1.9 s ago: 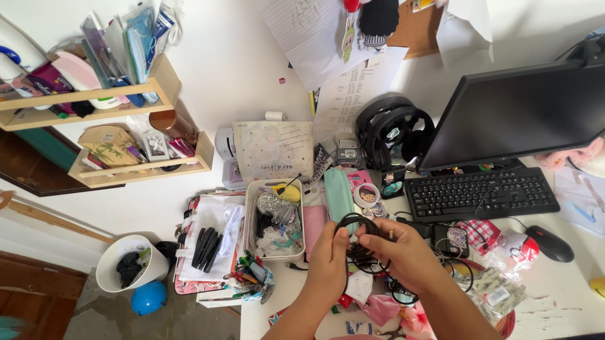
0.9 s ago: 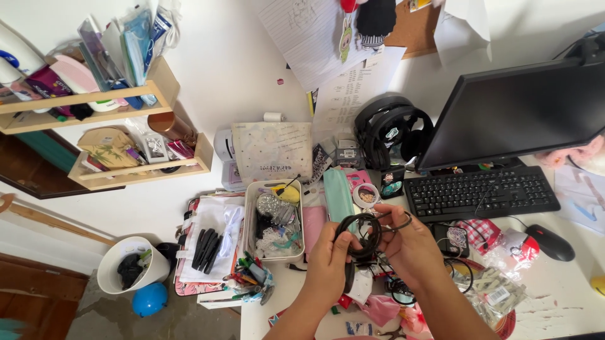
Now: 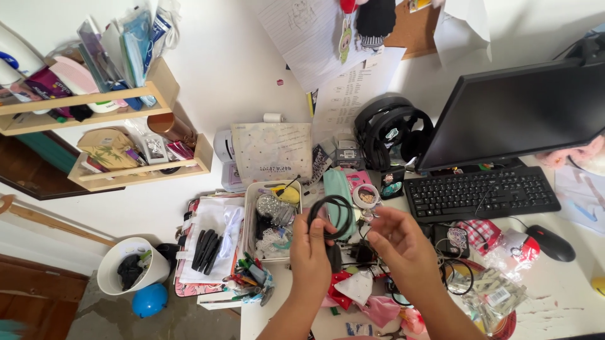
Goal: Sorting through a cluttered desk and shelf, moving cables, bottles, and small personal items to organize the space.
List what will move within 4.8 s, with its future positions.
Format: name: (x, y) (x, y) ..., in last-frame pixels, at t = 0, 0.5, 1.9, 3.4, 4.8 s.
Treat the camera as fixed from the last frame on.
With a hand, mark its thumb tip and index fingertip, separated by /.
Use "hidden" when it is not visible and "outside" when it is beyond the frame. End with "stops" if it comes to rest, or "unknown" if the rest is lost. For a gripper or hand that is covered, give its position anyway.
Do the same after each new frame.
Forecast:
black power adapter with cord: (331, 229) (349, 236) (346, 237) (351, 237) (348, 225)
left hand: (317, 220)/(329, 220) (338, 225)/(346, 226) (335, 221)/(341, 223) (338, 223)/(340, 225) (328, 225)/(327, 219)
right hand: (372, 234)/(374, 215) (363, 229)/(354, 223) (364, 247)/(356, 240) (357, 227)/(373, 228) (363, 226)/(361, 218)

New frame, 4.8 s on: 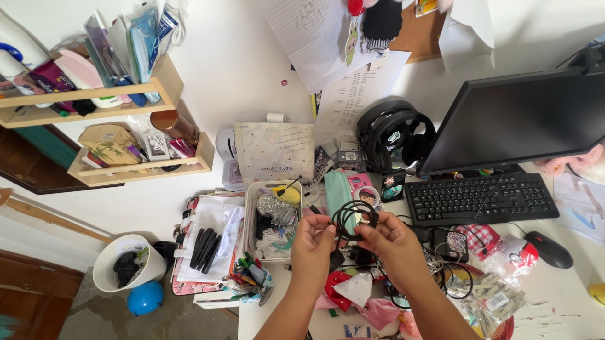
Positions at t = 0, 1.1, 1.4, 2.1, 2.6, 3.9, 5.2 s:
black power adapter with cord: (351, 227) (351, 241) (349, 245) (349, 242) (322, 243) (301, 265) (285, 228)
left hand: (331, 227)/(329, 221) (347, 246)/(355, 248) (343, 237)/(350, 250) (327, 224)/(330, 218) (310, 216)/(312, 196) (285, 254)/(283, 240) (316, 250)/(302, 235)
right hand: (365, 228)/(364, 220) (366, 225)/(353, 214) (367, 221)/(356, 216) (368, 225)/(364, 215) (321, 261)/(318, 234) (300, 264)/(299, 257) (331, 234)/(330, 232)

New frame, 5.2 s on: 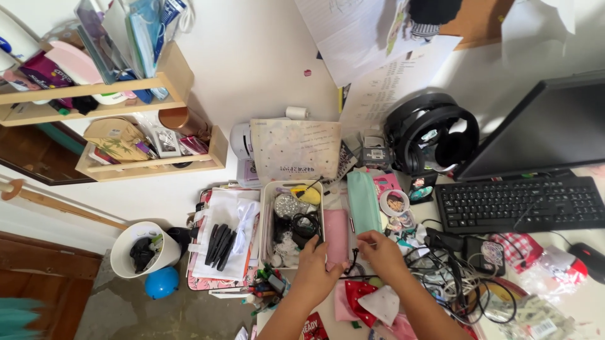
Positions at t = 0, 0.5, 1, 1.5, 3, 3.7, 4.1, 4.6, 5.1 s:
black phone holder stick: (447, 249) (447, 249) (447, 249) (447, 249) (486, 256) (491, 267) (516, 265) (508, 257) (438, 243)
tangled bunch of cables: (444, 276) (427, 281) (451, 286) (441, 284) (466, 285) (491, 313) (489, 324) stops
left hand: (345, 263)/(327, 243) (378, 276)/(363, 253) (421, 287)/(408, 264) (427, 312)/(424, 307) (431, 286)/(431, 275) (463, 292)/(453, 258) (466, 288)/(464, 268) (453, 291)/(452, 278) (406, 285)/(405, 273)
right hand: (360, 242)/(357, 240) (435, 246)/(429, 242) (525, 284)/(516, 277) (454, 301)/(456, 289) (494, 259)/(494, 252) (501, 264)/(498, 254) (524, 255)/(515, 237) (504, 240)/(501, 227) (439, 244)/(438, 213)

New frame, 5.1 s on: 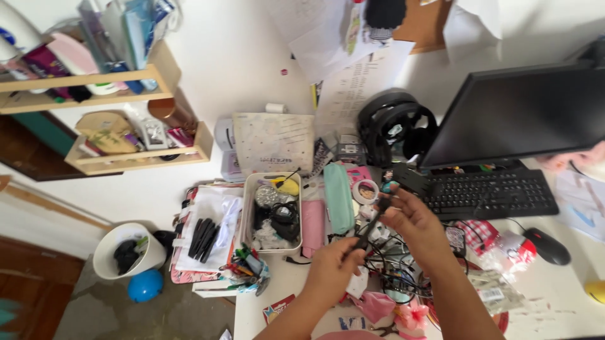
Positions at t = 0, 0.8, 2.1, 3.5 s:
black phone holder stick: (383, 206) (257, 197) (269, 203) (269, 203)
thin dark USB cable: hidden hidden (393, 239) (326, 87)
tangled bunch of cables: (395, 261) (395, 261) (396, 260) (421, 234)
left hand: (360, 249)/(362, 242) (261, 241)/(260, 235) (377, 243)/(379, 231) (260, 202)/(261, 187)
right hand: (389, 212)/(391, 189) (356, 245)/(351, 229) (413, 240)/(411, 223) (508, 168)/(488, 158)

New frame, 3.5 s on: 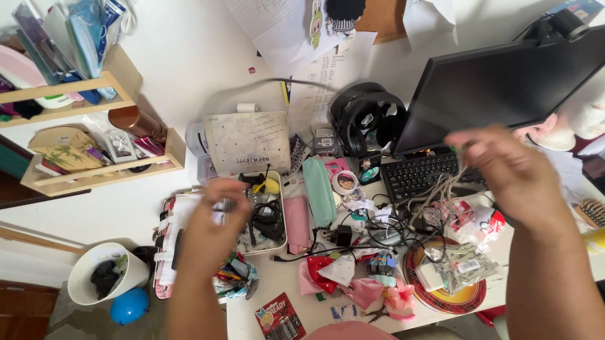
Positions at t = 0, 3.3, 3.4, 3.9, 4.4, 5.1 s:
thin dark USB cable: (293, 81) outside outside outside outside outside
tangled bunch of cables: (402, 219) (351, 214) stops
left hand: (238, 206)/(238, 191) outside outside outside outside outside

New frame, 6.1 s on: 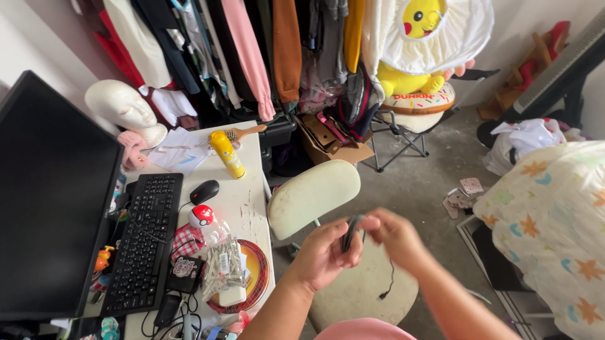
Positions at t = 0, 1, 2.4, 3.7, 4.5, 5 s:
thin dark USB cable: (351, 233) (313, 211) (324, 234) (340, 228) (346, 227) (339, 228)
left hand: (346, 223)/(375, 222) (323, 216)/(321, 194) (323, 228)/(330, 240) (336, 239)/(321, 220) (334, 238)/(326, 231) (332, 239)/(325, 227)
right hand: (369, 224)/(359, 221) (340, 261)/(330, 247) (334, 226)/(335, 240) (352, 218)/(338, 210) (357, 217)/(345, 206) (352, 221)/(340, 220)

